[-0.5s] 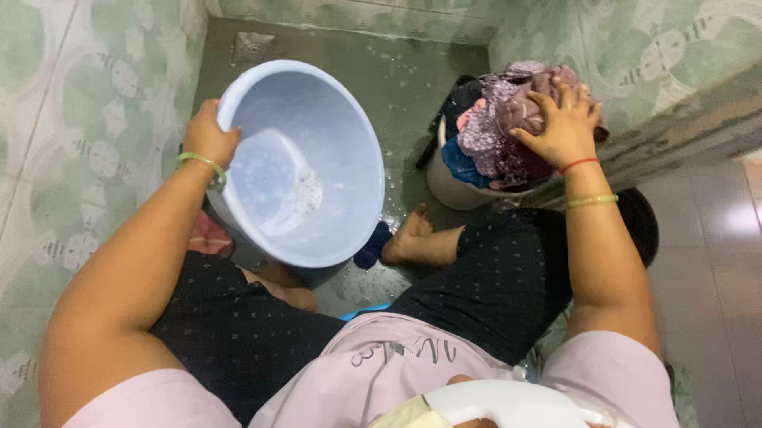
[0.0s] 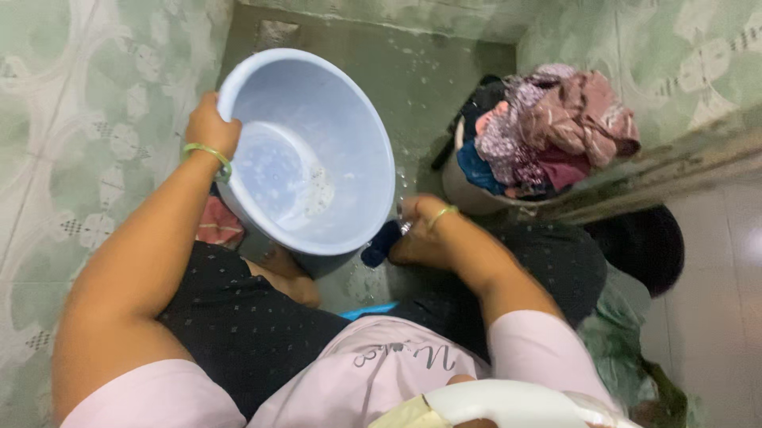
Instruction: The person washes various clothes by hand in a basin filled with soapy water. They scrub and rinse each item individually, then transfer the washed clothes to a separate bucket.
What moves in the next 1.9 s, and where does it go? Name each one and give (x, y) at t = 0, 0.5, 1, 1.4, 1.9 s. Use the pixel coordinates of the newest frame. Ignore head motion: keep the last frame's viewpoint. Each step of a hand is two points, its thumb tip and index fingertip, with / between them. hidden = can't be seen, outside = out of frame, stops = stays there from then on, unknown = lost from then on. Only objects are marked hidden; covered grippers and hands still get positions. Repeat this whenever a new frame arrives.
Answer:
light blue plastic basin: (306, 152) (294, 167) (285, 159) (266, 114) (272, 108)
small navy blue sock: (381, 244) (396, 154) (159, 175) stops
left hand: (231, 122)/(220, 101) (221, 134)/(207, 111) (218, 115)/(202, 93) (169, 172)/(172, 166) (207, 248)/(182, 199)
right hand: (400, 219)/(405, 213) (409, 152)/(414, 144) (273, 269)/(258, 218) (298, 200)/(288, 189) (299, 195)/(292, 187)

